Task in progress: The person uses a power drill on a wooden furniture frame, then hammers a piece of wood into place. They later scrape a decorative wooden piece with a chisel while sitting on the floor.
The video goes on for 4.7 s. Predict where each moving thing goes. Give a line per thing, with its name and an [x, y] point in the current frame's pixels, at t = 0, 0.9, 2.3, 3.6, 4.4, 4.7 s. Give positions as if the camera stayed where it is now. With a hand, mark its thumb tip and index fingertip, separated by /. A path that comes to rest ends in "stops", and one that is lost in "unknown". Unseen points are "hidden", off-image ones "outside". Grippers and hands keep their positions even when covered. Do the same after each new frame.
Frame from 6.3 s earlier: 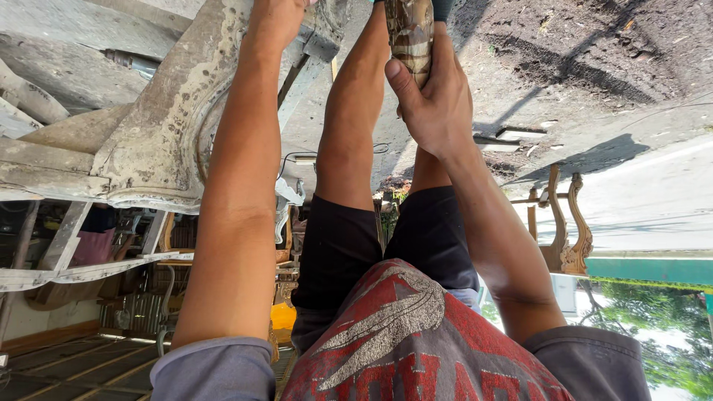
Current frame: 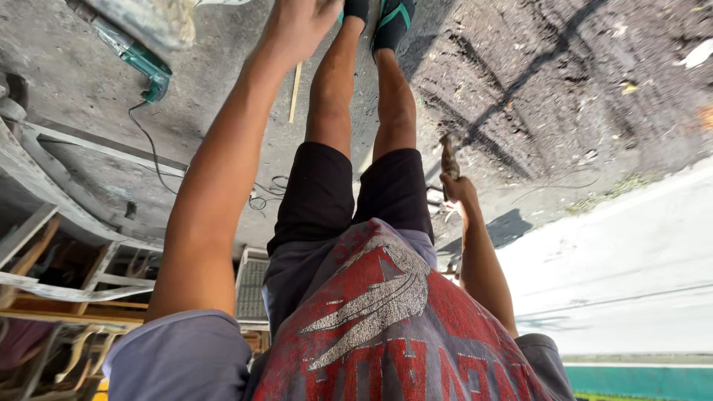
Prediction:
claw hammer with wooden handle: [449, 165] [415, 190] [405, 228] [380, 201] [220, 243] [280, 217]
slim metal punch: hidden [242, 237] [241, 248] [247, 275] hidden hidden
left hand: [321, 25]/[320, 17] [256, 244]/[253, 240] [248, 255]/[248, 252] [258, 277]/[256, 275] [217, 249]/[234, 231] [273, 220]/[290, 207]
right hand: [442, 174]/[449, 189] [408, 205]/[424, 209] [396, 239]/[418, 242] [375, 215]/[395, 213] [246, 251]/[242, 230] [285, 89]/[248, 57]

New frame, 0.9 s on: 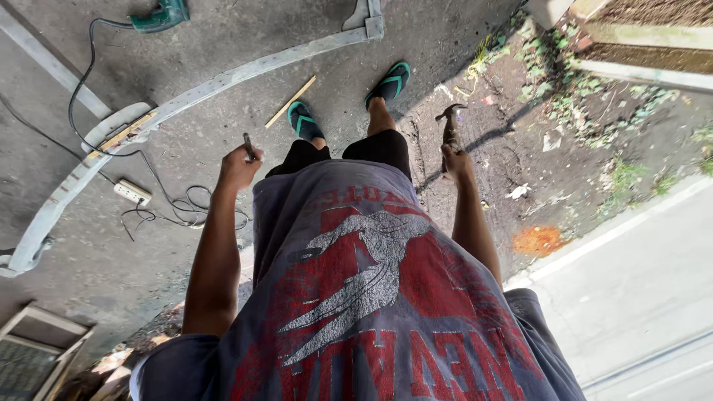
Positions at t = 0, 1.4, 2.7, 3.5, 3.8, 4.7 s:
claw hammer with wooden handle: [450, 134] [437, 162] [432, 126] [272, 108] [302, 142] [302, 149]
slim metal punch: [247, 147] [225, 168] [216, 202] hidden hidden hidden
left hand: [258, 162]/[257, 156] [226, 181]/[227, 179] [229, 209]/[230, 205] [278, 103]/[288, 107] [300, 137]/[313, 139] [298, 144]/[317, 147]
right hand: [442, 144]/[444, 159] [428, 168]/[433, 186] [424, 138]/[434, 145] [307, 120]/[306, 103] [328, 64]/[318, 25] unknown

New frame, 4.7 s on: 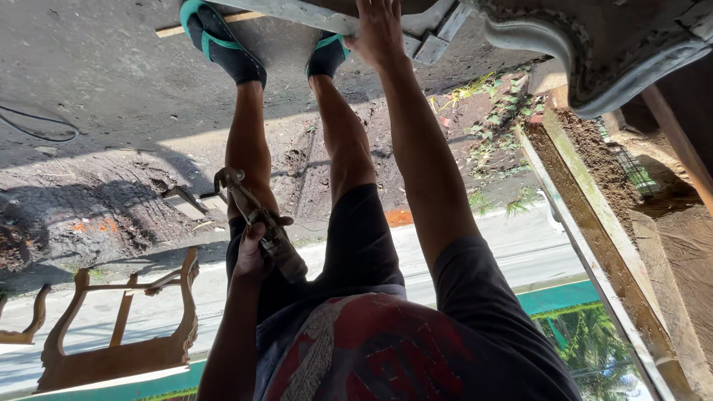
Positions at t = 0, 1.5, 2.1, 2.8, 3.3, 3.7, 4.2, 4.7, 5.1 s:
claw hammer with wooden handle: [258, 223] [267, 221] [273, 221] [186, 322] [226, 343] [240, 334] [178, 321] [147, 326] [175, 344]
left hand: [259, 227]/[279, 216] [265, 226]/[282, 212] [267, 231]/[290, 216] [203, 324]/[202, 317] [238, 344]/[232, 335] [248, 336]/[248, 323] [183, 326]/[189, 312] [152, 334]/[163, 319] [169, 347]/[183, 335]

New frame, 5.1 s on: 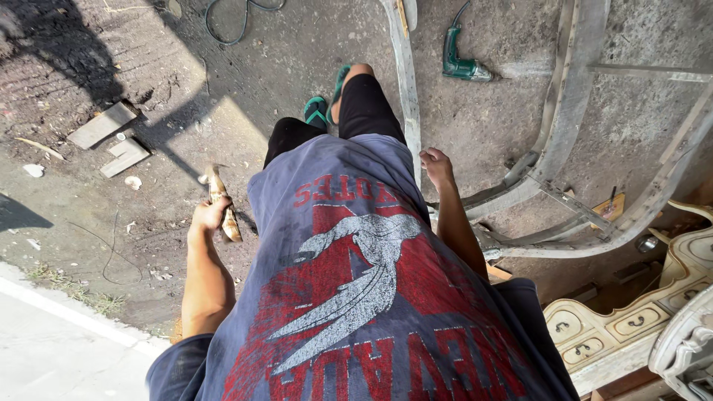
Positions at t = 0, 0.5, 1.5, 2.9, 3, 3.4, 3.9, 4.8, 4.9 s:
claw hammer with wooden handle: [221, 200] [187, 165] outside outside outside [137, 19] [115, 25] outside outside
green corded power drill: [462, 66] [462, 66] [462, 66] [458, 73] [462, 66] [479, 52] outside outside outside
slim metal punch: hidden hidden hidden hidden hidden outside [102, 7] hidden hidden
left hand: [231, 197]/[228, 202] [194, 160]/[194, 166] outside unknown
right hand: [418, 147]/[423, 145] [400, 56]/[406, 59] outside [455, 67]/[453, 89] [461, 64]/[457, 85] [476, 51]/[463, 58] [514, 1]/[515, 15] outside outside

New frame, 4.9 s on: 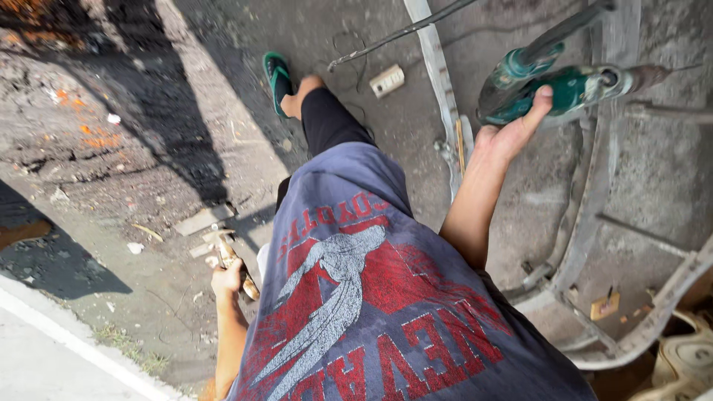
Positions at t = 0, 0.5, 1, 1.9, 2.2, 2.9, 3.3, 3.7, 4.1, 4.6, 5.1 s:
claw hammer with wooden handle: [232, 262] [96, 83] outside hidden hidden hidden hidden hidden hidden hidden hidden
green corded power drill: [563, 91] outside outside hidden hidden hidden hidden hidden hidden hidden hidden
left hand: [241, 257]/[231, 262] [117, 78]/[99, 96] outside unknown
right hand: [549, 95]/[540, 75] outside outside unknown

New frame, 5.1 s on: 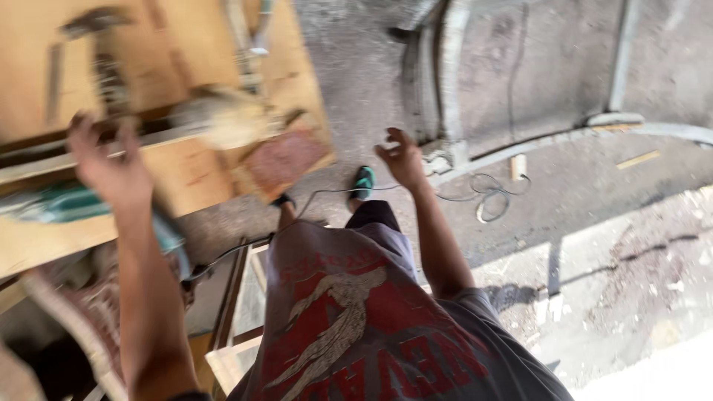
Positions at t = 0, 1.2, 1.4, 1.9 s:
left hand: [126, 142]/[91, 123] [460, 164]/[474, 141] [480, 159]/[496, 138] [408, 89]/[409, 67]
right hand: [377, 148]/[389, 130] [460, 226]/[456, 228] [463, 237]/[459, 240] [486, 162]/[492, 165]

